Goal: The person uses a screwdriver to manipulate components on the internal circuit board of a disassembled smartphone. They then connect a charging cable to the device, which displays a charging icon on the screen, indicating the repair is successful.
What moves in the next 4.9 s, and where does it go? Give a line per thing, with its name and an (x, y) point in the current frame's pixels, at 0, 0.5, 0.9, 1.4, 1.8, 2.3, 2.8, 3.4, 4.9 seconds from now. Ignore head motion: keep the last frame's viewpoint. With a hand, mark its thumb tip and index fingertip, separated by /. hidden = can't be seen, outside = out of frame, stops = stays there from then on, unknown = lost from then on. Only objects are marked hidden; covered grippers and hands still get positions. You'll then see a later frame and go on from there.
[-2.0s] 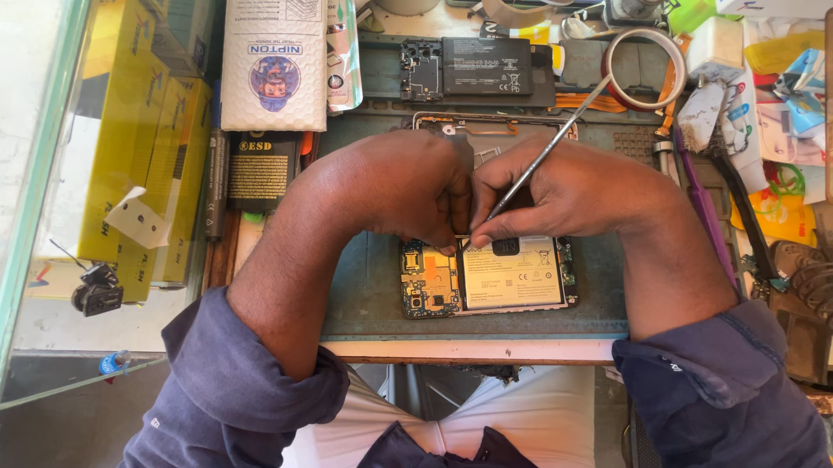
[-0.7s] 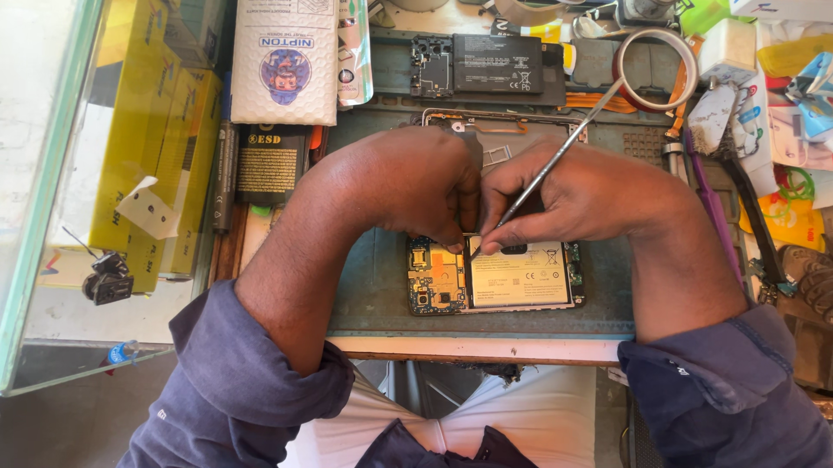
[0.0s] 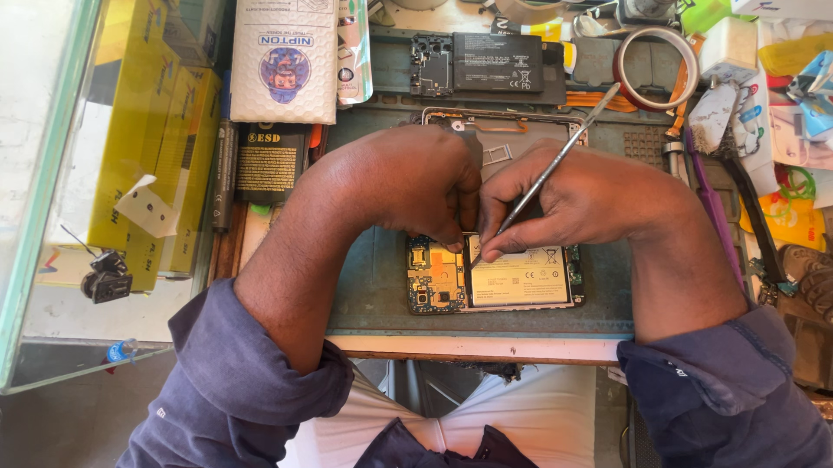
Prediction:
thin metal pry tool: (545, 174) (539, 177) (541, 183) (538, 183) (536, 183) (555, 169) (658, 85) (649, 46) (512, 119)
left hand: (450, 252)/(457, 227) (454, 252)/(462, 221) (451, 250)/(459, 224) (451, 251)/(458, 220) (454, 253)/(458, 222) (447, 247)/(459, 221) (459, 75)/(459, 67) (478, 114)/(469, 97) (452, 216)/(448, 205)
right hand: (494, 252)/(490, 245) (492, 254)/(493, 247) (495, 260)/(493, 253) (492, 261)/(490, 255) (490, 263)/(489, 256) (501, 251)/(500, 242) (516, 113)/(525, 102) (521, 100)/(525, 90) (494, 170)/(484, 162)

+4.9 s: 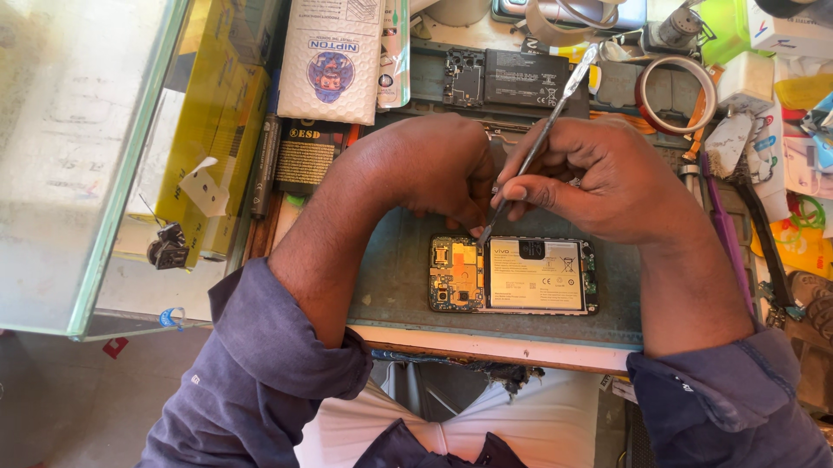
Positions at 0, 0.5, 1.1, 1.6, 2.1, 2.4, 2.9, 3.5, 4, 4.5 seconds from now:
thin metal pry tool: (539, 143) (542, 132) (537, 150) (532, 159) (535, 161) (534, 164) (536, 165) stops
right hand: (518, 190)/(509, 181) (518, 179)/(512, 169) (511, 200)/(505, 187) (507, 208)/(500, 194) (510, 208)/(500, 195) (509, 209)/(502, 195) (509, 209)/(503, 200) stops

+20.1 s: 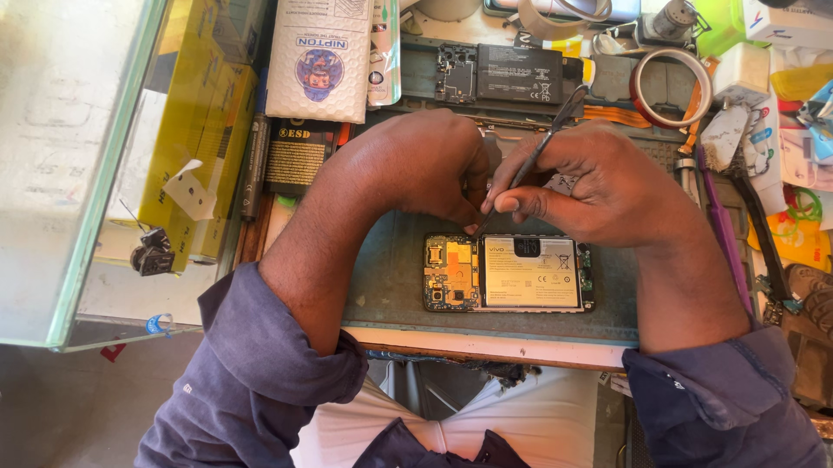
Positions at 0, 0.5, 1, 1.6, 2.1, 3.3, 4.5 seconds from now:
thin metal pry tool: (531, 160) (530, 158) (521, 170) (524, 164) (535, 151) (533, 155) (595, 121)
left hand: (470, 229)/(469, 202) (465, 223)/(467, 201) (465, 224)/(469, 198) (467, 222)/(469, 193) (468, 228)/(468, 204) (472, 231)/(469, 201) (479, 181)/(487, 172)
right hand: (505, 207)/(498, 199) (504, 207)/(494, 195) (495, 216)/(487, 206) (500, 210)/(491, 197) (505, 200)/(502, 186) (505, 203)/(498, 191) (591, 141)/(562, 147)

